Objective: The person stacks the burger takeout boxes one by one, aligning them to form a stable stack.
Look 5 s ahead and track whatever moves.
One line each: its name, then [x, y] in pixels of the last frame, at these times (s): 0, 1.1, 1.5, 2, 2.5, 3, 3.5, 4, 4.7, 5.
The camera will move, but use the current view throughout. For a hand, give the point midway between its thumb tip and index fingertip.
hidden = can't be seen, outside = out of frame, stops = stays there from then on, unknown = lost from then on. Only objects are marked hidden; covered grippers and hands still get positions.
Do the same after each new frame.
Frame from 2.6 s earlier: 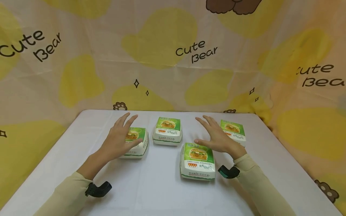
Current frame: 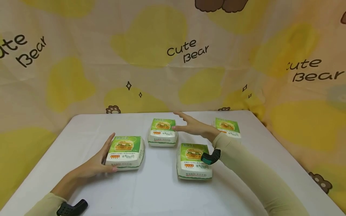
green and white burger box: [125, 152] [109, 162] stops
green and white burger box: [163, 132] [162, 133] [161, 133] [155, 121] [139, 137] [127, 140] [123, 140] stops
left hand: [113, 150] [113, 152] [113, 152] [112, 152] [112, 152] [115, 153] [116, 156] stops
right hand: [171, 120] [167, 129] [165, 127] [161, 117] [146, 131] [135, 135] [131, 134] unknown

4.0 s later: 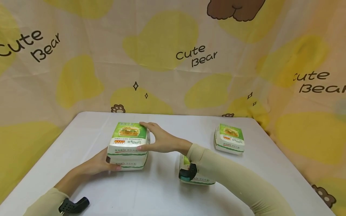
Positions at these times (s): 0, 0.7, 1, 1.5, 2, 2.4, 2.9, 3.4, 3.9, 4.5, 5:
green and white burger box: [196, 167] [196, 167] [196, 167] [196, 167] [196, 167] [196, 167] [196, 167] [196, 167] [197, 164] [195, 161] [193, 157]
left hand: [120, 156] [120, 156] [120, 155] [118, 155] [102, 137] [100, 122] [106, 129] [109, 132] [109, 133] [111, 135] [112, 136]

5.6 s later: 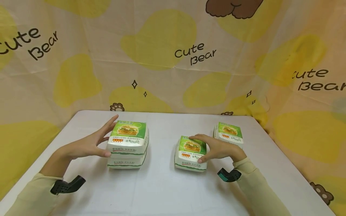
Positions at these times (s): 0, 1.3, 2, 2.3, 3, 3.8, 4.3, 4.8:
green and white burger box: [191, 154] [192, 154] [192, 153] [192, 152] [189, 145] [187, 139] [187, 136] [186, 134]
right hand: [192, 150] [194, 151] [194, 151] [194, 150] [192, 143] [191, 137] [191, 134] [191, 133]

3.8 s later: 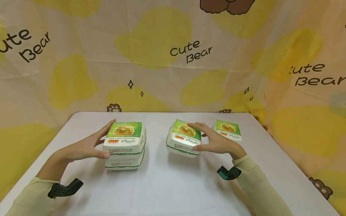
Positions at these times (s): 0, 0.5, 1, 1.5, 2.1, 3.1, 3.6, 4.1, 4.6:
green and white burger box: [184, 138] [183, 135] [182, 134] [181, 129] [172, 123] [146, 115] [135, 118] [127, 119] [124, 122]
right hand: [188, 136] [188, 133] [188, 132] [188, 127] [180, 120] [155, 112] [143, 114] [134, 114] [130, 116]

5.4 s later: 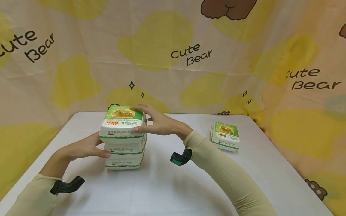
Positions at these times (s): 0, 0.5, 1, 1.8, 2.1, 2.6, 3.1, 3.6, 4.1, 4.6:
left hand: [113, 142] [113, 142] [114, 142] [112, 139] [107, 135] [96, 127] [89, 115] [93, 108] [97, 108] [99, 108]
right hand: [130, 119] [130, 120] [132, 119] [134, 120] [138, 118] [154, 115] [181, 118] [206, 116] [220, 120] [221, 134]

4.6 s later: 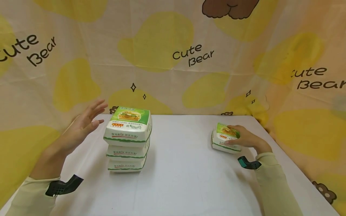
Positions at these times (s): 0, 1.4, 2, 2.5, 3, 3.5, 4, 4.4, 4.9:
green and white burger box: [227, 138] [206, 139] [203, 138] [202, 135] stops
left hand: [100, 111] [103, 114] [109, 117] [111, 119] [111, 120] [112, 122] [112, 122] [112, 123] [111, 125]
right hand: [224, 135] [208, 137] [207, 135] [206, 133] stops

